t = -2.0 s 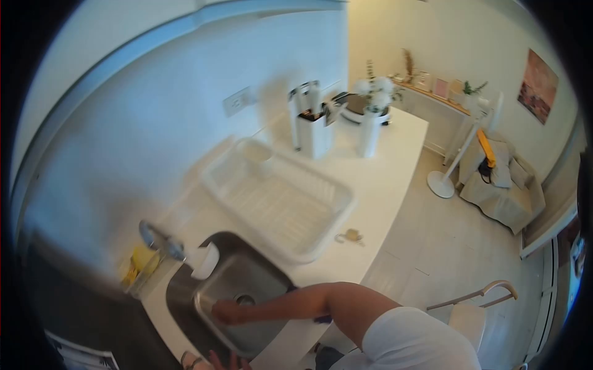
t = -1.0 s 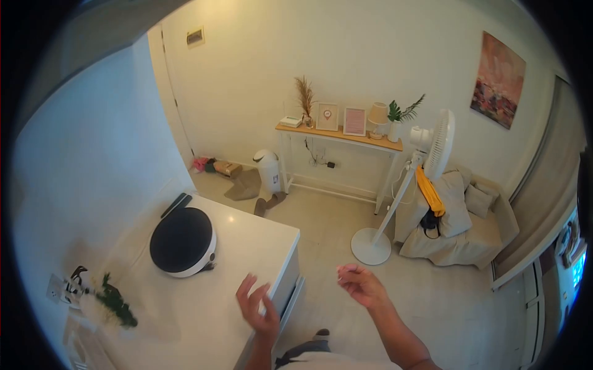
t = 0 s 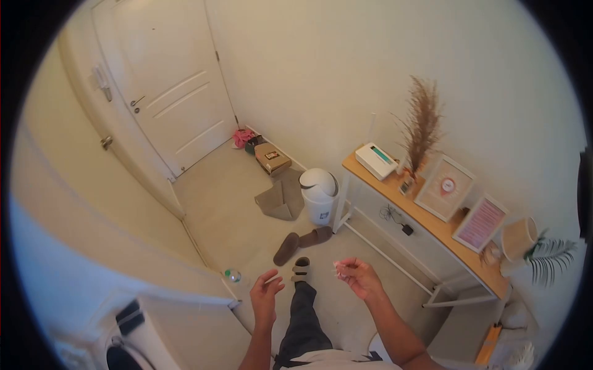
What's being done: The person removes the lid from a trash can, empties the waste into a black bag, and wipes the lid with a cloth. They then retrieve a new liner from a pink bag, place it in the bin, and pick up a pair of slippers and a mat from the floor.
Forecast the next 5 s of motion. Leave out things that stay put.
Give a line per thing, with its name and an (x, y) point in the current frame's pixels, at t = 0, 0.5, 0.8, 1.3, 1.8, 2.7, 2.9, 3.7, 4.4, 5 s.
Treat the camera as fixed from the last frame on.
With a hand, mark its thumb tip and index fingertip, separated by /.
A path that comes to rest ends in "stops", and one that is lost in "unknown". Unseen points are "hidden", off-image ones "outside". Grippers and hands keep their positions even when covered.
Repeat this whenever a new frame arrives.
white swing-top bin lid: (319, 184) (318, 183) (317, 179) (317, 173) (321, 177) (326, 158) (330, 152) (286, 150) (293, 175) (293, 188)
black trash bag: hidden hidden hidden (308, 168) (314, 171) (315, 156) (322, 150) (276, 190) (273, 203) (277, 192)
tiny pale scrap: (338, 268) (321, 185) hidden hidden hidden hidden hidden hidden hidden hidden
left hand: (277, 281)/(274, 270) (305, 178)/(303, 180) (307, 175)/(302, 179) (308, 174)/(310, 169) (318, 182)/(311, 175) (308, 172)/(304, 170) (316, 172)/(317, 170) (261, 192)/(264, 191) (263, 207)/(263, 205) (267, 196)/(268, 195)
right hand: (342, 268)/(344, 263) (320, 184)/(319, 182) (321, 179)/(323, 181) (313, 175)/(323, 166) (325, 172)/(332, 165) (338, 139)/(341, 140) (341, 129)/(343, 135) (300, 131)/(301, 133) (297, 168)/(299, 167) (299, 189)/(303, 188)

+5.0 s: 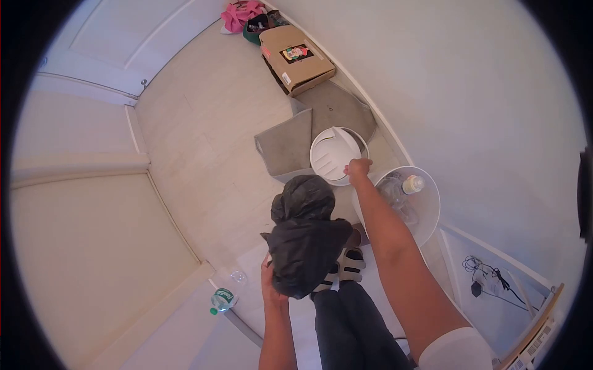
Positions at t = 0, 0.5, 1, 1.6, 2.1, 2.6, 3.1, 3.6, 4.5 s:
black trash bag: (304, 239) (352, 246) (375, 288) (374, 297) (396, 294) (379, 320) (338, 293) (312, 345) (337, 291)
left hand: (274, 258)/(276, 244) (325, 280)/(314, 267) (290, 276)/(293, 273) (280, 294)/(277, 272) (314, 312)/(315, 280) (361, 339)/(356, 314) (227, 293)/(225, 269) outside (266, 337)/(251, 297)
right hand: (353, 163)/(360, 160) (363, 258)/(363, 236) (452, 273)/(455, 255) (430, 306)/(427, 300) (463, 305)/(461, 288) (436, 307)/(427, 296) (426, 295)/(441, 267) (357, 322)/(366, 307) (340, 318)/(345, 296)

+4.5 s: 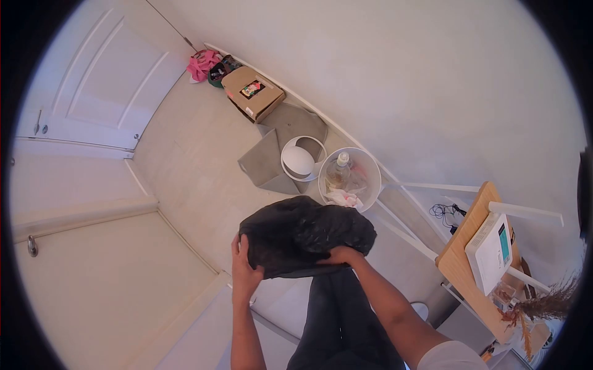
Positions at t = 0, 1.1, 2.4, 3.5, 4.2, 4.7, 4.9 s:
black trash bag: (302, 236) (267, 217) (251, 213) (259, 207) (248, 192) (248, 199) (249, 199)
clear bottle with cream cap: (340, 170) (349, 180) (256, 215) (246, 212) stops
crumpled white paper with red marks: (344, 198) (344, 198) (344, 198) (339, 193) (250, 209) (244, 191) (247, 188)
left hand: (259, 265)/(244, 235) (266, 244)/(253, 215) (227, 243)/(209, 219) (218, 211)/(219, 208) (217, 207)/(225, 180) (209, 206)/(211, 180) (210, 205)/(212, 179)
right hand: (318, 264)/(319, 248) (346, 182)/(354, 178) (253, 219)/(256, 215) (348, 198)/(353, 188) (261, 216)/(260, 205) (251, 201)/(253, 191) (283, 183)/(283, 180)

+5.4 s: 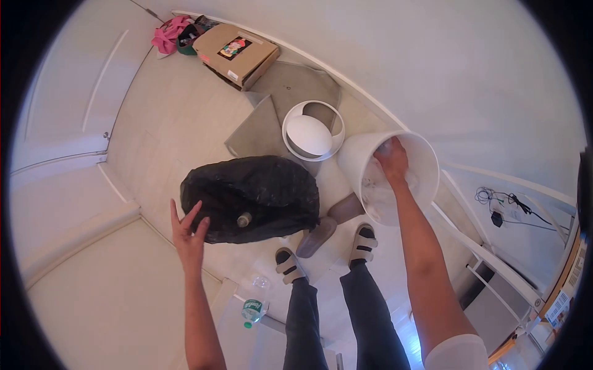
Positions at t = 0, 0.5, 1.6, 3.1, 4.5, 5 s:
white trash can body: (391, 176) (389, 170) (389, 170) (400, 179) (337, 185) (255, 262)
small plastic bottle with blue label: (385, 148) (370, 140) (371, 142) (391, 163) (257, 224) (272, 222)
translucent white plastic bag: (385, 185) (385, 185) (387, 168) (403, 233) (448, 317) (306, 343)
left hand: (207, 222)/(199, 203) (223, 223)/(214, 207) (361, 203)/(340, 174) (373, 179)/(376, 155) (256, 237)/(264, 215) (265, 232)/(265, 218)
right hand: (374, 153)/(394, 137) (363, 151)/(383, 129) (367, 176)/(364, 165) (441, 246)/(429, 236) (423, 341)/(436, 321) (375, 359)/(391, 342)

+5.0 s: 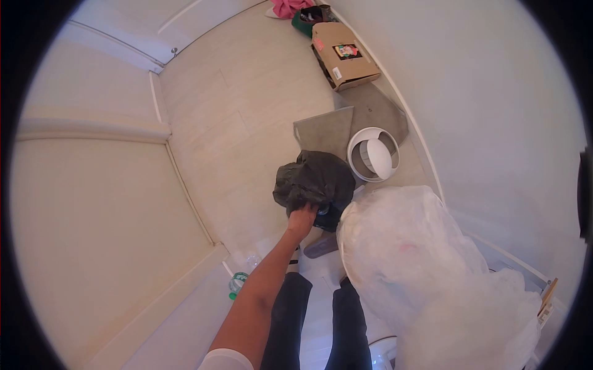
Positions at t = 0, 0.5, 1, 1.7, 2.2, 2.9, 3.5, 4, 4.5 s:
white trash can body: (357, 231) (306, 231) (296, 229) (344, 177) stops
black trash bag: (314, 187) (297, 170) (271, 176) (278, 201) (264, 204) (298, 157) (284, 153) (271, 160) (270, 162)
translucent white plastic bag: (437, 282) (389, 267) (330, 191) (278, 137) (258, 157) (254, 186) (266, 170) (266, 184) (270, 190)
left hand: (311, 217)/(317, 204) (290, 197)/(290, 184) (279, 212)/(276, 181) (258, 192)/(248, 155) (234, 193)/(229, 164) (227, 151)/(230, 160) (241, 169)/(242, 170) (237, 173)/(234, 168) (227, 174)/(233, 164)
right hand: (442, 317)/(456, 303) (420, 319)/(438, 301) (393, 227)/(399, 186) (327, 148)/(330, 110) (292, 158)/(281, 140) (283, 197)/(269, 189) (264, 172)/(276, 148) (294, 174)/(291, 170) (285, 169)/(287, 168)

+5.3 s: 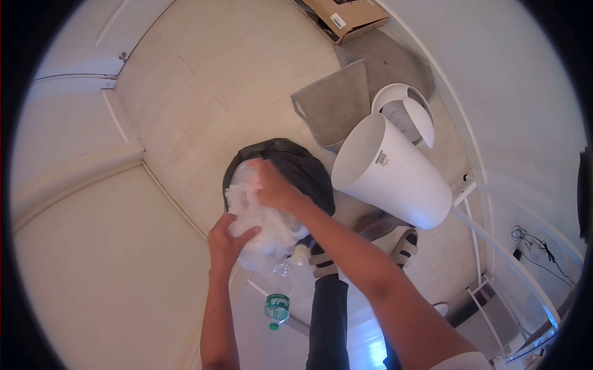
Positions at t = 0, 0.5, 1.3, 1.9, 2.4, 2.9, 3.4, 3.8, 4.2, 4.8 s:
white trash can body: (391, 172) (451, 191) (495, 194) (505, 191) (469, 188) stops
black trash bag: (286, 178) (290, 181) (317, 187) (322, 188) (324, 187) (320, 181) (305, 179) (295, 185) (277, 182) (268, 182)
translucent white plastic bag: (262, 217) (269, 216) (279, 216) (284, 216) (285, 216) (288, 211) (277, 214) (269, 220) (260, 220) (256, 226)
white spatula with wooden handle: hidden (388, 177) (388, 177) (388, 177) (388, 177) (388, 177) (388, 177) (387, 173) (344, 208) (243, 279)
small white paper piece: hidden (415, 184) (415, 184) hidden hidden hidden (420, 212) (390, 163) (337, 197) (234, 257)
left hand: (257, 232)/(238, 218) (250, 231)/(236, 226) (258, 233)/(248, 229) (264, 231)/(253, 223) (266, 230)/(254, 223) (269, 228)/(258, 224) (251, 237)/(242, 231) (239, 255)/(230, 250) (238, 251)/(234, 235) (230, 252)/(228, 253)
right hand: (254, 187)/(251, 170) (453, 247)/(449, 244) (487, 237)/(488, 227) (512, 233)/(519, 220) (482, 206)/(479, 199) (434, 169)/(431, 166) (468, 220)/(467, 208) (378, 173)/(391, 173) (298, 223)/(297, 210) (281, 190)/(276, 176)

